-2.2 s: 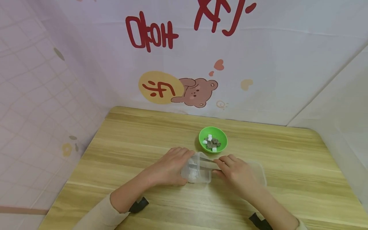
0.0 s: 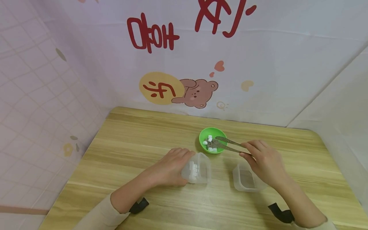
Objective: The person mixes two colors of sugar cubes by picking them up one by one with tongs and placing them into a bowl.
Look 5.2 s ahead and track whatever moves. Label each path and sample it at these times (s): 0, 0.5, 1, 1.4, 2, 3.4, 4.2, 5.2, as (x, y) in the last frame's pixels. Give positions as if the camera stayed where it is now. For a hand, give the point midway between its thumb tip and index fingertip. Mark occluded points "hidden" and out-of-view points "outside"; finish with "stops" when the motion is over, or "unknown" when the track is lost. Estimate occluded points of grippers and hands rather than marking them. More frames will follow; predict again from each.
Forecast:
metal tongs: (232, 146) (231, 155) (218, 168) (210, 173) (209, 174) (231, 145) (232, 141) (233, 159)
right hand: (242, 151) (239, 158) (228, 170) (218, 174) (214, 175) (241, 149) (242, 146) (244, 164)

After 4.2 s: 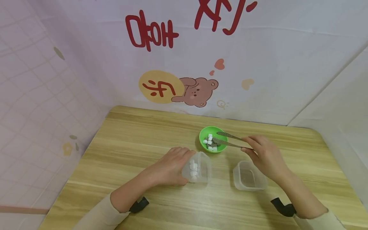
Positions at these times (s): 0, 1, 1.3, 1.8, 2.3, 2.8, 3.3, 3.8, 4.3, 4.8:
metal tongs: (233, 141) (234, 159) (224, 167) (213, 172) (211, 172) (211, 170) (225, 164) (233, 146) (234, 143) (234, 149)
white sugar cube: hidden hidden hidden hidden hidden hidden (207, 162) (214, 144) stops
right hand: (243, 145) (244, 163) (235, 170) (222, 173) (217, 173) (218, 172) (236, 167) (244, 151) (244, 147) (247, 153)

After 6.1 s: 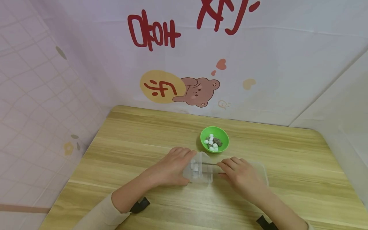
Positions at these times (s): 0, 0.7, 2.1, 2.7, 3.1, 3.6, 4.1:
metal tongs: (211, 168) (212, 167) (237, 139) (237, 143) (236, 150) (229, 160) (217, 164)
right hand: (219, 171) (220, 169) (247, 144) (247, 147) (247, 155) (239, 163) (224, 166)

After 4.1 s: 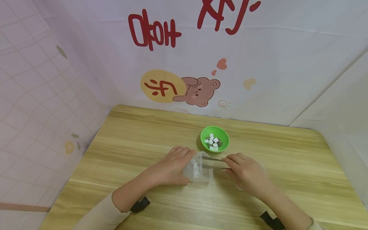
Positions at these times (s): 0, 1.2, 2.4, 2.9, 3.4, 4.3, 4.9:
metal tongs: (217, 164) (210, 163) (230, 156) (233, 142) (233, 144) (230, 157) (225, 159)
white sugar cube: hidden hidden (211, 152) (215, 138) stops
right hand: (224, 166) (217, 166) (240, 160) (241, 148) (240, 148) (239, 160) (235, 161)

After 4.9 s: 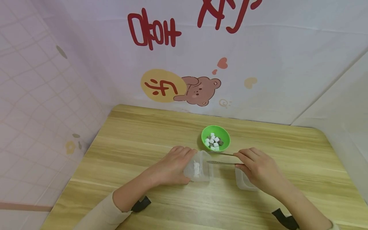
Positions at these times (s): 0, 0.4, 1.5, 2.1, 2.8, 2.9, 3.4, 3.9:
metal tongs: (226, 159) (222, 161) (214, 162) (210, 163) (220, 162) (223, 161) (235, 143) (235, 146)
white sugar cube: hidden hidden hidden hidden (204, 160) (206, 159) (216, 141) (216, 141)
right hand: (236, 161) (232, 163) (222, 163) (218, 164) (229, 163) (233, 163) (244, 147) (245, 150)

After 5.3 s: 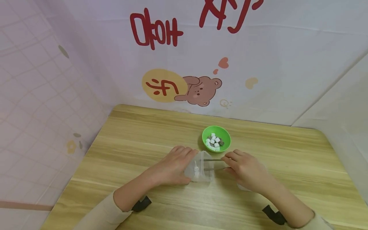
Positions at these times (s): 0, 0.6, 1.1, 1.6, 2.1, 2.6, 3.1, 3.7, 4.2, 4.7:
metal tongs: (216, 164) (214, 165) (215, 165) (227, 161) (237, 148) (235, 144) (238, 152) (233, 162) (225, 168) (215, 170)
white sugar cube: hidden hidden (197, 168) (208, 161) (217, 145) (212, 144) stops
right hand: (225, 166) (222, 166) (223, 165) (238, 162) (248, 151) (243, 146) (248, 155) (244, 165) (234, 169) (224, 171)

